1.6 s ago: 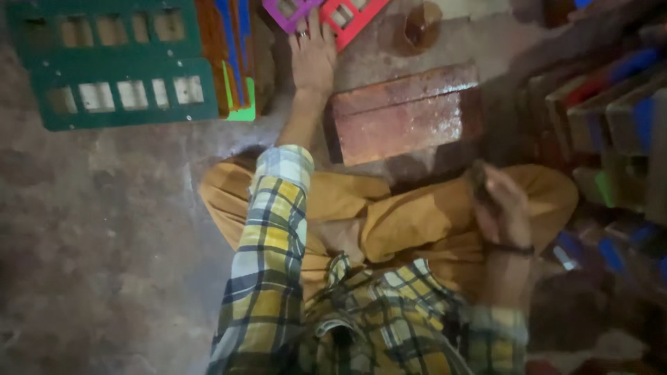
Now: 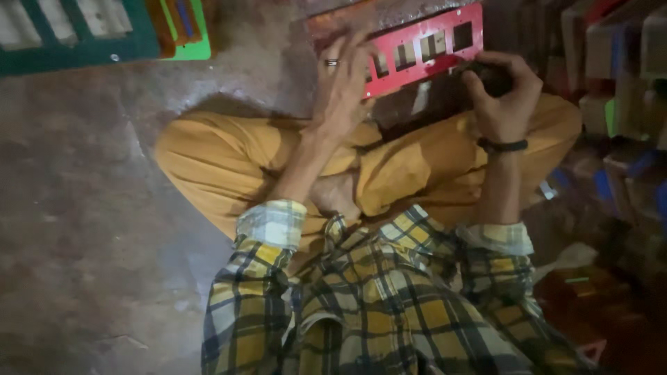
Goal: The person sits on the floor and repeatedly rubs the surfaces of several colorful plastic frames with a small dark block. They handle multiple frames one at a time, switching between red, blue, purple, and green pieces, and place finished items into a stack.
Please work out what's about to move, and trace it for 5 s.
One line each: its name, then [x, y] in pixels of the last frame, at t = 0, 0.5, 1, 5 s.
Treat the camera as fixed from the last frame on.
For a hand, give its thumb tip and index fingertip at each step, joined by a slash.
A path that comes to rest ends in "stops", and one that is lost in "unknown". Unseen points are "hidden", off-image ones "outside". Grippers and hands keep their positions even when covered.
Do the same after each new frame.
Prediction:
small dark rubbing block: [488, 78] hidden hidden [340, 71]
left hand: [374, 100]/[368, 48] [360, 101]/[351, 36] [374, 99]/[358, 38] [344, 79]/[310, 45]

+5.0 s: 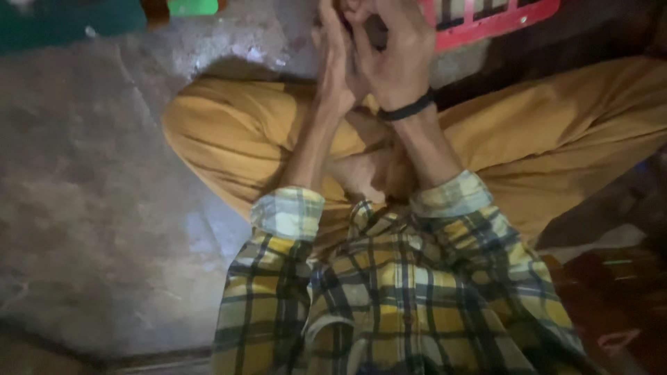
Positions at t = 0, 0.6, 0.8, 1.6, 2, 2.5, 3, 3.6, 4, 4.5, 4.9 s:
red-faced switch box: [474, 16] [444, 24] [448, 21] [437, 30] [464, 13] outside outside outside outside hidden hidden
blue-faced switch box: outside outside outside outside outside outside outside outside outside [471, 8] [467, 13]
small dark rubbing block: [375, 31] [513, 48] [581, 20] [375, 92] [363, 49] [536, 105] [510, 106] [513, 106] [536, 82] [452, 64] [536, 33]
left hand: [378, 37]/outside [394, 56]/outside [395, 54]/outside [387, 50]/outside [387, 28]/outside [233, 84]/[98, 41] outside outside [386, 60]/outside [407, 57]/outside [414, 58]/outside
right hand: [368, 28]/[371, 25] [507, 23]/[514, 20] outside [366, 80]/[374, 80] [362, 40]/[362, 31] [547, 96]/[565, 103] [520, 99]/[531, 101] [524, 103]/[531, 91] [520, 80]/[543, 57] [440, 62]/[445, 43] [482, 28]/[487, 5]

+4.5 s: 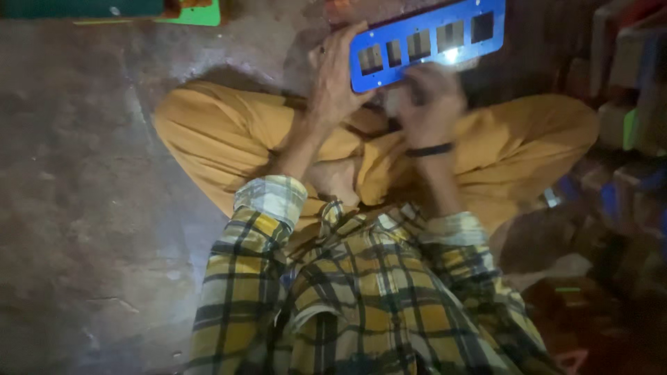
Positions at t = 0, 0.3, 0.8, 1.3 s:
small dark rubbing block: [415, 90] [475, 64] [369, 91] hidden
left hand: [378, 83]/[356, 25] [384, 84]/[348, 21] [373, 71]/[350, 12] [373, 68]/[341, 8]
right hand: [405, 87]/[409, 72] [435, 58]/[438, 40] [378, 77]/[363, 67] [373, 59]/[349, 47]

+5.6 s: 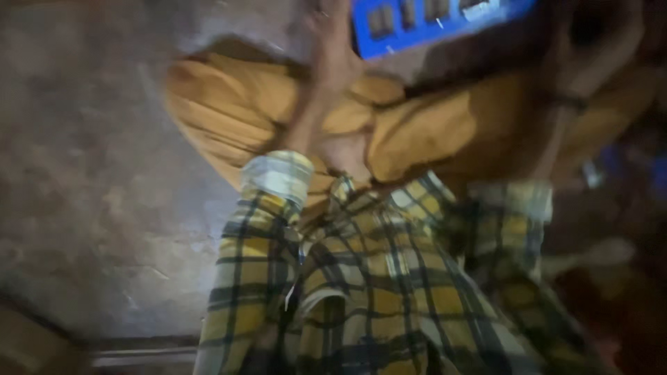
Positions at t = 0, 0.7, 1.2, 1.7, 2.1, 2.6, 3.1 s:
small dark rubbing block: hidden outside [552, 5] outside outside outside [489, 23]

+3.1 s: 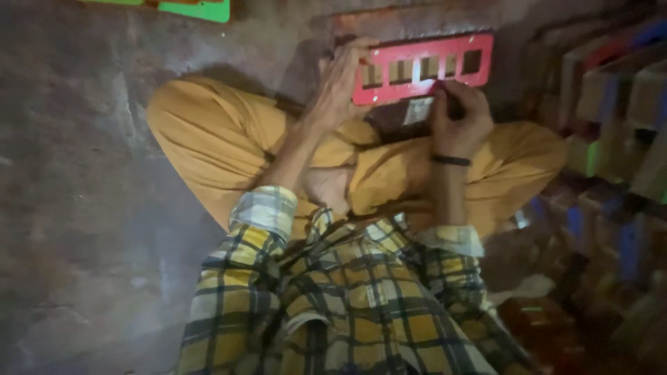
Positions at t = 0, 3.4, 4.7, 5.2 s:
red-faced switch box: [422, 69] [424, 74] [395, 46] outside
small dark rubbing block: [451, 104] [509, 79] [424, 124] [455, 118]
left hand: [374, 100]/[368, 51] [387, 102]/[360, 42] [361, 101]/[324, 44] outside
right hand: [437, 93]/[442, 83] [502, 76]/[495, 61] [403, 118]/[409, 106] [440, 107]/[445, 97]

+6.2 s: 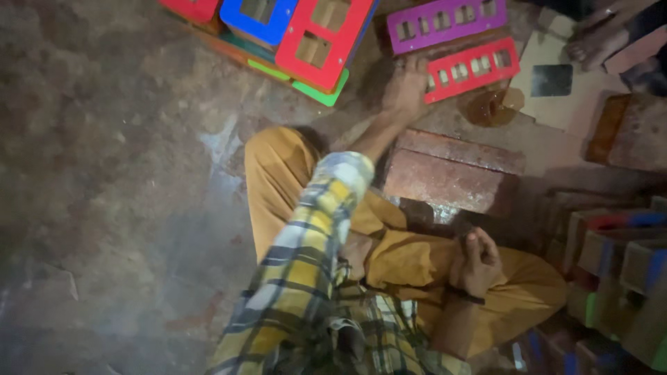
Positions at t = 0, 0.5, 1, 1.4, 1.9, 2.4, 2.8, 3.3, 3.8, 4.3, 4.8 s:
red-faced switch box: [469, 71] [444, 188] [459, 191] [452, 188] [456, 185] [459, 186] [460, 186] [459, 186] [463, 187] [465, 188] [470, 191]
small dark rubbing block: [474, 245] [492, 253] [468, 234] [450, 221] [469, 217] [463, 211] [462, 212] [459, 211] [461, 219] [490, 252] hidden
left hand: [433, 102]/[424, 55] [392, 204]/[400, 162] [389, 195]/[413, 164] [401, 199]/[401, 159] [403, 187]/[401, 148] [400, 200]/[402, 149] [401, 202]/[403, 151] [400, 201]/[402, 151] [397, 199]/[396, 154] [393, 214]/[403, 166] [396, 215]/[401, 170]
right hand: [474, 236]/[476, 230] [478, 233]/[486, 231] [410, 209]/[418, 203] [457, 212]/[458, 207] [466, 203]/[472, 198] [460, 200]/[467, 195] [460, 202]/[466, 196] [459, 203]/[464, 197] [457, 207]/[464, 200] [473, 239]/[484, 237] [399, 227]/[405, 211]

